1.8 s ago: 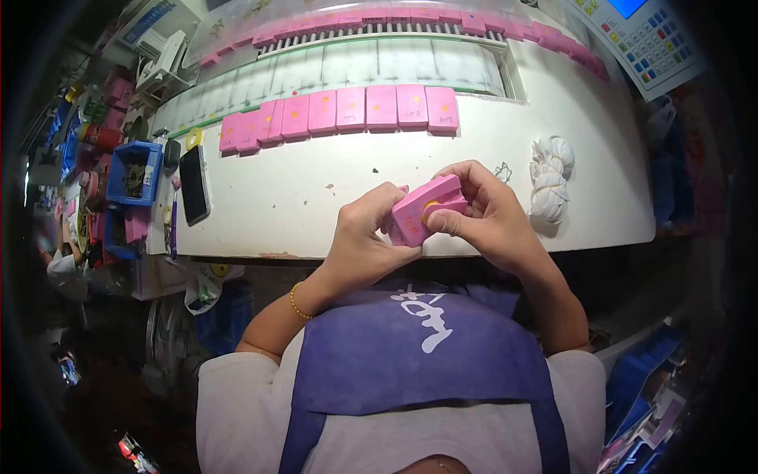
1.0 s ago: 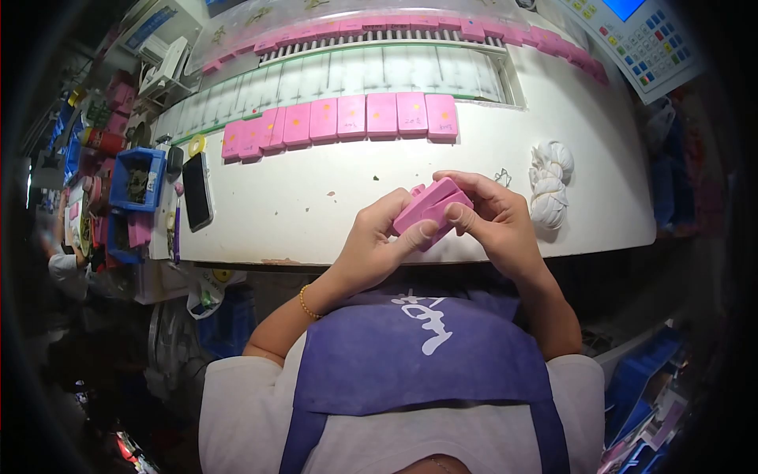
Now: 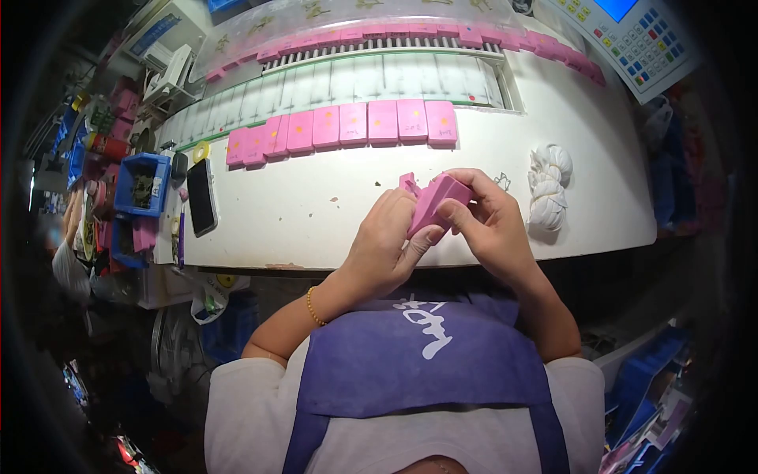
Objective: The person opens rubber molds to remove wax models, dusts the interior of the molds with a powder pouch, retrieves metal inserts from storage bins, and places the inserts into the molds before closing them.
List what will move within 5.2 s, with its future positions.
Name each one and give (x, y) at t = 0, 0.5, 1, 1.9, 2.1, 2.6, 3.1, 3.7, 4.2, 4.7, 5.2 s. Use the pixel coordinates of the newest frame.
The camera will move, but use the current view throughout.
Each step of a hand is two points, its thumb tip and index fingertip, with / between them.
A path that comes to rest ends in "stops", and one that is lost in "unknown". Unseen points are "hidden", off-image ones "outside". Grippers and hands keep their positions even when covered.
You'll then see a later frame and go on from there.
pink rubber mold with yellow interior: (435, 204) (436, 214) (430, 208) (430, 218) (428, 219) (429, 215) (433, 214) (436, 224) (437, 224) (441, 217) (427, 213)
left hand: (439, 230)/(423, 216) (406, 194)/(427, 219) (443, 224)/(431, 220) (417, 196)/(423, 217) (409, 193)/(426, 211) (417, 196)/(433, 210) (428, 202)/(434, 210) (424, 208)/(418, 225) (423, 205)/(419, 224) (437, 228)/(427, 220) (418, 196)/(416, 180)
right hand: (441, 204)/(436, 183) (455, 198)/(434, 190) (446, 179)/(428, 186) (448, 182)/(424, 188) (449, 181)/(425, 187) (448, 194)/(436, 209) (446, 201)/(439, 204) (444, 218)/(431, 213) (444, 217)/(433, 213) (443, 211)/(437, 194) (449, 249)/(439, 236)

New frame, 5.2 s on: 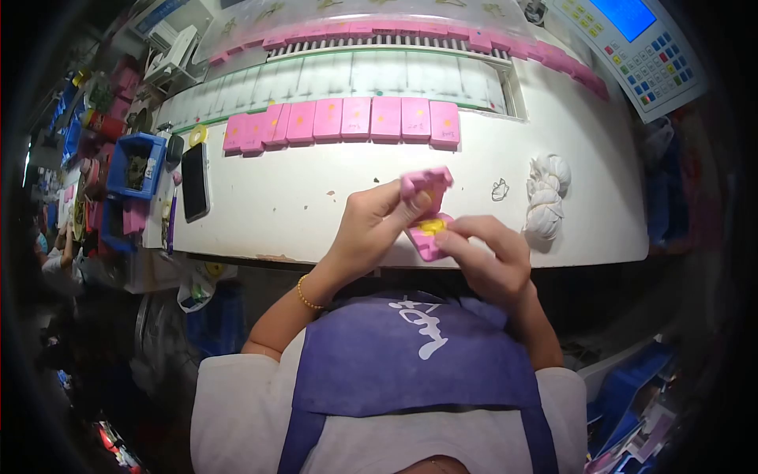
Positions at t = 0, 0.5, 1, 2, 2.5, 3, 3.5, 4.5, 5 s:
pink rubber mold with yellow interior: (428, 213) (450, 220) (447, 228) (396, 183) (396, 183) (402, 198) (408, 206) (403, 202) (398, 199)
thin dark rubber band: (500, 190) (500, 190) (500, 190) (469, 213) (452, 232) (422, 201) (413, 193) (411, 196) (403, 195)
left hand: (421, 195)/(418, 178) (422, 219)/(453, 192) (437, 241)/(444, 207) (462, 219)/(470, 195) (441, 220)/(447, 199) (408, 228)/(404, 167) (407, 229)/(407, 165) (405, 212)/(397, 189) (392, 186)/(391, 180)
right hand: (448, 251)/(441, 237) (454, 230)/(460, 219) (452, 246)/(457, 214) (470, 225)/(473, 222) (461, 259)/(447, 259) (423, 207)/(428, 177) (408, 205)/(411, 176) (413, 253)/(413, 222) (411, 274)/(407, 237)

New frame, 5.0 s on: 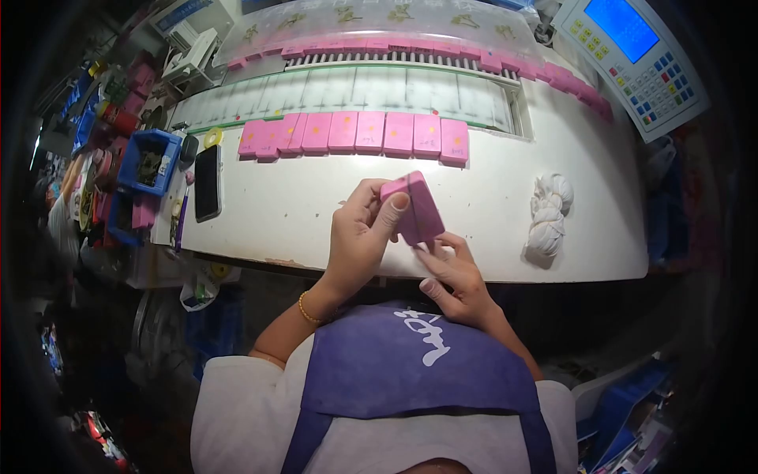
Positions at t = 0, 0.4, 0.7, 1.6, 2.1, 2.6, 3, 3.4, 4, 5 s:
pink rubber mold with yellow interior: (415, 209) (387, 211) (352, 225) (230, 87) (209, 89) (185, 99) (185, 99) (185, 99) hidden hidden
pink rubber mold with blue interior: (454, 140) (454, 140) (454, 140) (454, 140) (454, 140) (454, 140) (453, 142) (432, 196) (433, 214) (437, 232)
thin dark rubber band: (415, 207) (369, 220) (349, 225) hidden hidden hidden hidden hidden hidden hidden
left hand: (405, 198)/(403, 192) (384, 197)/(375, 203) (354, 213)/(339, 196) (248, 87)/(232, 89) (224, 94)/(210, 96) (255, 110)/(237, 98) (365, 179)/(372, 172) (437, 200)/(441, 187) (448, 235)/(439, 194) (433, 250)/(439, 215)
right hand: (417, 283)/(415, 247) (437, 265)/(434, 252) (435, 260)/(432, 247) (437, 252)/(432, 244) (437, 257)/(431, 246) (456, 243)/(452, 231) (445, 168)/(455, 114) (443, 225)/(450, 183) (450, 230)/(446, 200) (445, 237)/(440, 220)

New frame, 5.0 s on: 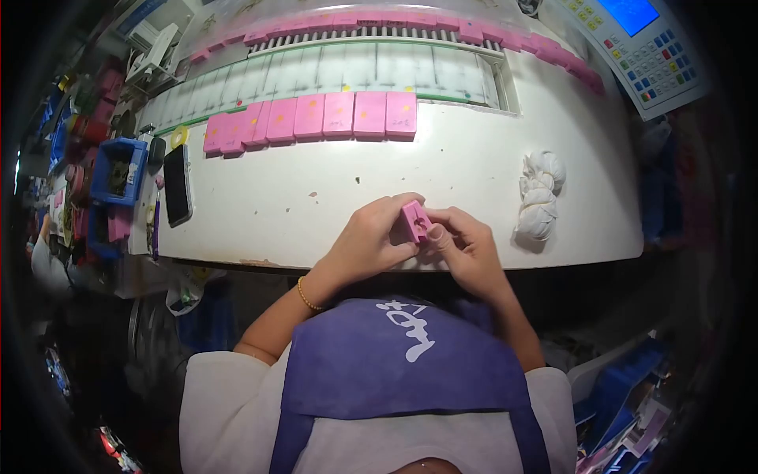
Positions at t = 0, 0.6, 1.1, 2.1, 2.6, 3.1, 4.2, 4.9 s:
small olive wax model: hidden hidden hidden hidden hidden hidden (441, 221) (467, 191)
left hand: (414, 242)/(418, 202) (413, 246)/(409, 200) (419, 241)/(408, 199) (416, 227)/(411, 237) (408, 226)/(409, 239) (393, 225)/(400, 238) (434, 244)/(439, 228) (419, 232)/(401, 220)
right hand: (425, 228)/(420, 208) (428, 205)/(416, 188) (434, 207)/(420, 192) (436, 224)/(427, 204) (438, 223)/(430, 201) (438, 224)/(431, 201) (450, 171)/(423, 165) (443, 197)/(438, 185)

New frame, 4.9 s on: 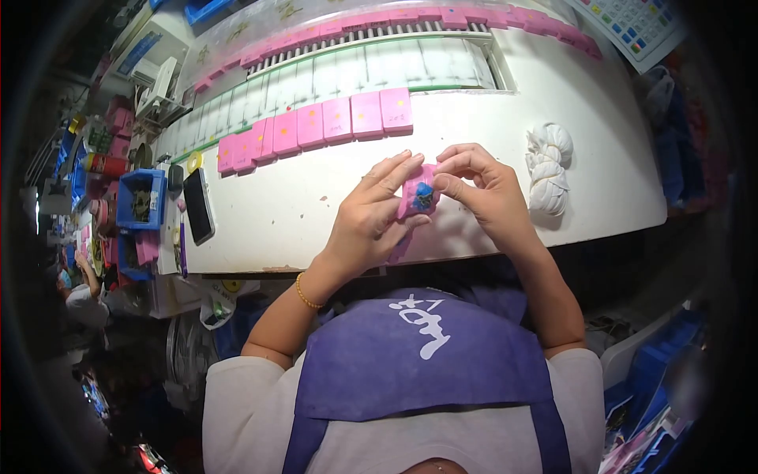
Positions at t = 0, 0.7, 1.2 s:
pink rubber mold with blue interior: (413, 210) (401, 208) (383, 204)
white cloth powder pouch: (548, 169) (448, 190) (416, 193)
small olive wax model: (459, 172) (480, 142) (480, 142)
left hand: (423, 221)/(404, 211) (410, 212)/(392, 206) (369, 171)/(397, 165)
right hand: (440, 183)/(435, 171) (476, 227)/(449, 179) (431, 241)/(399, 207)

